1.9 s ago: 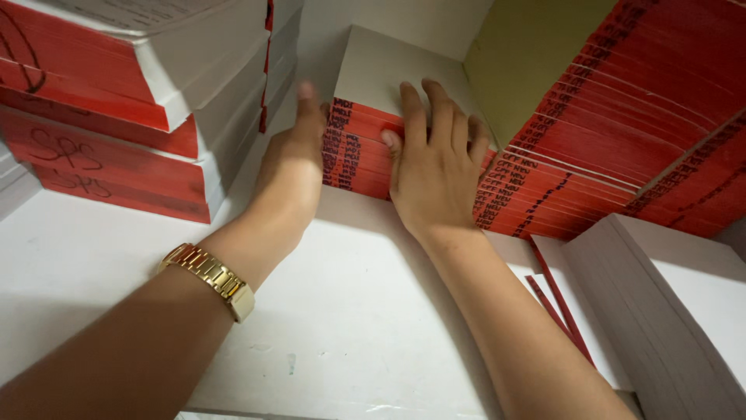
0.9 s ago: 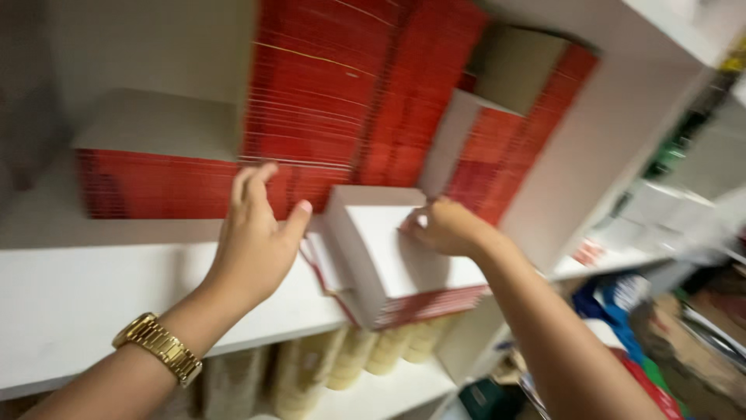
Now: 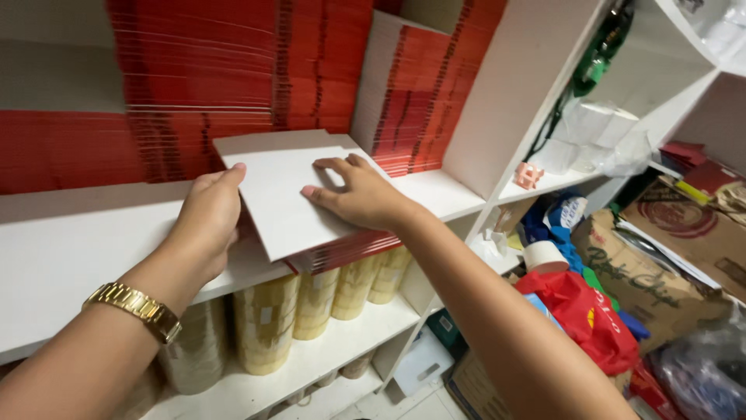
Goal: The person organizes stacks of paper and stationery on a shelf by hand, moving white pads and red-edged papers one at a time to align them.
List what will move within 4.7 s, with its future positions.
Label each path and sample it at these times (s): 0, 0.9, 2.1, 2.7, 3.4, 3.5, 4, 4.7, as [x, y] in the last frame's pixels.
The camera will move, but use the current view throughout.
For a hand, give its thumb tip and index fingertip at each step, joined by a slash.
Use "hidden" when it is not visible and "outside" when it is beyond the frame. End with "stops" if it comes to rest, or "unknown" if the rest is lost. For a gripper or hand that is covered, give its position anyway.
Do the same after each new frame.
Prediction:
white pad with red spine: [303, 192] outside outside [25, 68] stops
white pad with red spine: hidden [330, 192] [330, 192] [330, 192] [330, 192] [325, 191] [311, 206] [38, 145]
left hand: [249, 157]/[239, 172] outside outside outside [202, 151]/[212, 157] [242, 138]/[247, 154] [273, 168]/[262, 187] outside
right hand: [307, 191]/[314, 163] [125, 173]/[123, 174] outside outside [366, 177]/[363, 170] [371, 179]/[370, 169] [346, 190]/[343, 181] [174, 155]/[190, 142]

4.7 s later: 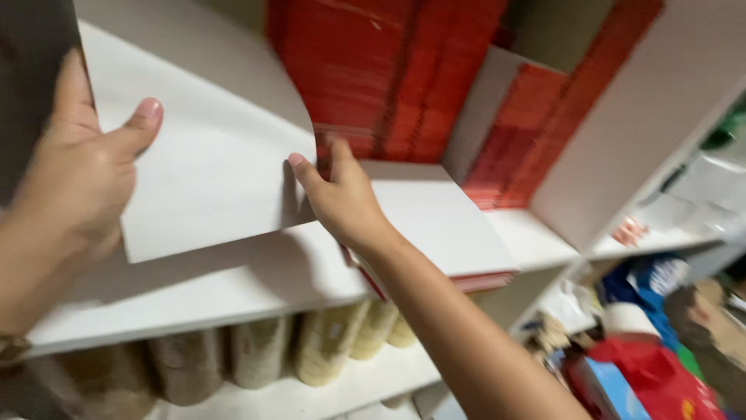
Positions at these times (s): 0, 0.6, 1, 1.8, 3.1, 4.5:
white pad with red spine: [198, 134] [143, 119] [156, 87] [117, 73] [211, 77] [211, 77]
white pad with red spine: [431, 222] [431, 222] [431, 222] [431, 222] [421, 226] [153, 146]
left hand: [159, 106]/[123, 37] [65, 83]/[90, 103] [68, 63]/[92, 77] [21, 72]/[91, 78] [390, 226]/[365, 185] [56, 110]/[62, 92]
right hand: [298, 156]/[308, 146] [233, 150]/[233, 154] [246, 117]/[243, 139] [144, 111]/[144, 90] [473, 231]/[474, 227] [250, 171]/[247, 186]

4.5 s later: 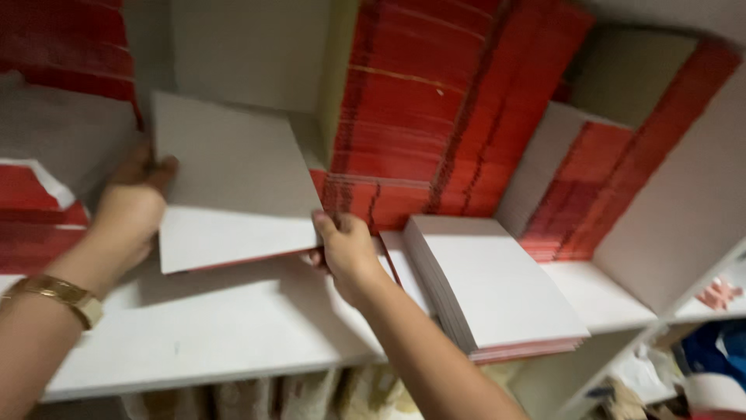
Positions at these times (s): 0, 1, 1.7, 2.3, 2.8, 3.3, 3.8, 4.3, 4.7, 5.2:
white pad with red spine: [233, 187] [270, 142] [272, 136] [272, 136] [272, 136] hidden hidden hidden hidden hidden
white pad with red spine: [490, 280] [490, 280] [490, 280] [490, 280] [478, 282] [408, 279] [247, 169] [269, 154] [271, 146] [250, 139]
left hand: [171, 160]/[175, 145] [149, 136]/[202, 123] [166, 158]/[174, 134] [360, 236]/[327, 216] [441, 247]/[400, 265] [377, 260]/[358, 239] [192, 132]/[177, 85] [177, 129]/[198, 136] [194, 151]/[203, 138] [153, 148]/[200, 136]
right hand: [318, 212]/[315, 225] [234, 174]/[234, 150] [246, 156]/[240, 139] [507, 256]/[510, 245] [517, 282]/[519, 261] [443, 281]/[455, 262] [341, 219]/[343, 230] [339, 189]/[338, 190] [281, 212]/[310, 194] [238, 167]/[239, 148]

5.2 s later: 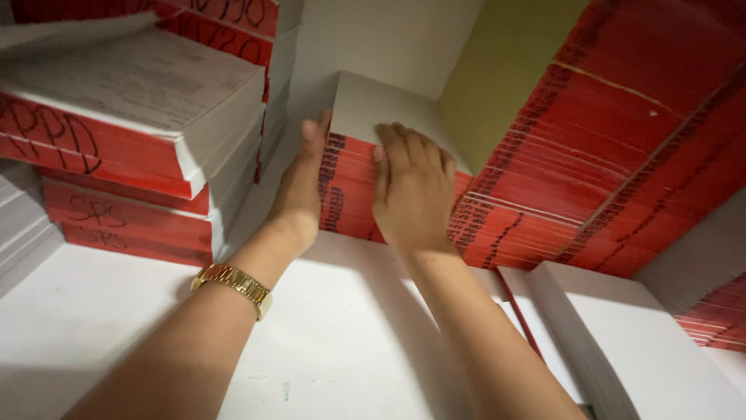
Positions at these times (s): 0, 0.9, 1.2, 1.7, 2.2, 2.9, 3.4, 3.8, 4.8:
white pad with red spine: [390, 119] [448, 135] [448, 135] hidden hidden hidden hidden hidden hidden
white pad with red spine: [641, 350] [641, 350] [619, 357] [575, 338] [512, 277] [398, 154] [400, 130] [391, 129] [482, 165]
white pad with red spine: hidden hidden hidden hidden [644, 375] [644, 375] [644, 375] [644, 375] [626, 379]
left hand: [311, 114]/[343, 107] [499, 295]/[524, 235] [634, 369]/[598, 292] [579, 318]/[562, 320] [499, 273]/[516, 215] [310, 128]/[322, 107] [314, 146]/[332, 132] [305, 143]/[335, 124] [520, 320]/[528, 280]
right hand: [377, 151]/[378, 128] [689, 328]/[676, 317] [709, 380]/[727, 393] [654, 362]/[658, 352] [613, 325]/[624, 280] [476, 216]/[469, 208] [375, 189]/[386, 147] [380, 168]/[371, 139] [716, 380]/[702, 389]

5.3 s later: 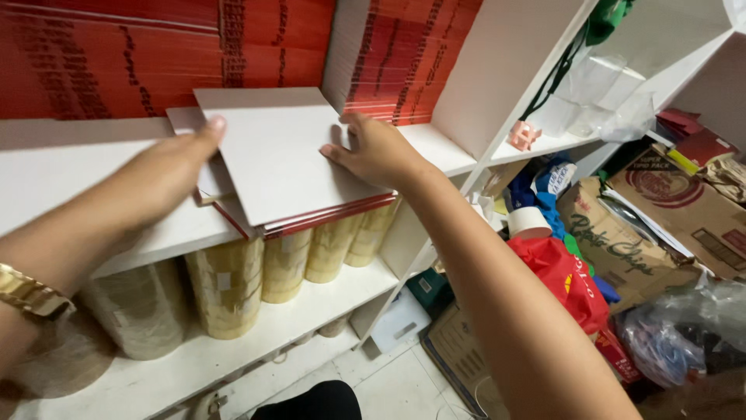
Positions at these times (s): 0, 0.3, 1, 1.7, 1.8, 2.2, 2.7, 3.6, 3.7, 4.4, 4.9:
white pad with red spine: [286, 154] [225, 172] outside outside outside outside outside outside stops
white pad with red spine: hidden hidden [315, 160] [315, 160] [315, 160] [315, 160] [315, 160] [315, 160] [306, 170] [235, 167] [50, 97]
left hand: [224, 117]/[215, 135] [174, 125]/[168, 132] outside outside outside outside unknown
right hand: [322, 151]/[341, 119] [260, 158]/[287, 119] outside outside/[24, 15] outside outside outside [372, 140]/[389, 159] [366, 149]/[384, 169] [316, 155]/[331, 169] [186, 108]/[189, 112]

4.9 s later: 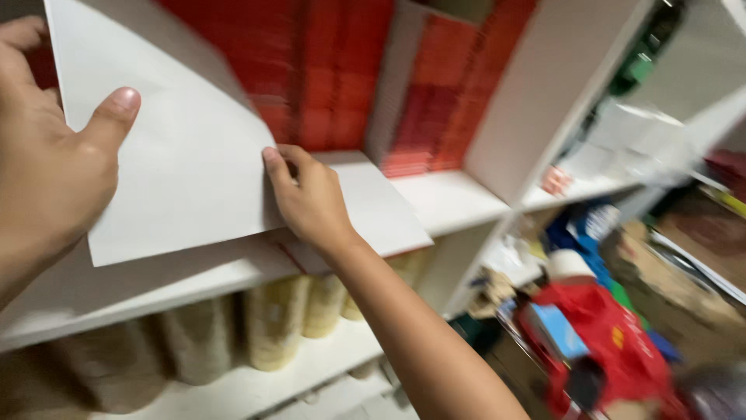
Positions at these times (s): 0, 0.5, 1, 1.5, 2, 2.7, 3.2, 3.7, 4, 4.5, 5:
white pad with red spine: [175, 146] outside [50, 54] [49, 42] [36, 21] [54, 37] [54, 37] hidden hidden hidden hidden
white pad with red spine: [371, 208] [371, 208] [371, 208] [371, 208] [371, 208] [371, 208] [352, 219] [308, 233] [219, 231] outside outside
left hand: [124, 90]/[62, 29] outside outside outside outside outside [295, 195]/[261, 195] [255, 191]/[256, 194] [152, 176]/[148, 151] outside outside
right hand: [271, 153]/[269, 156] [89, 100]/[104, 119] [131, 64]/[149, 85] outside/[20, 46] outside/[25, 31] [114, 116]/[114, 65] [390, 203]/[400, 203] [342, 201]/[368, 201] [274, 187]/[281, 201] [121, 130]/[123, 138] [140, 81]/[142, 89]

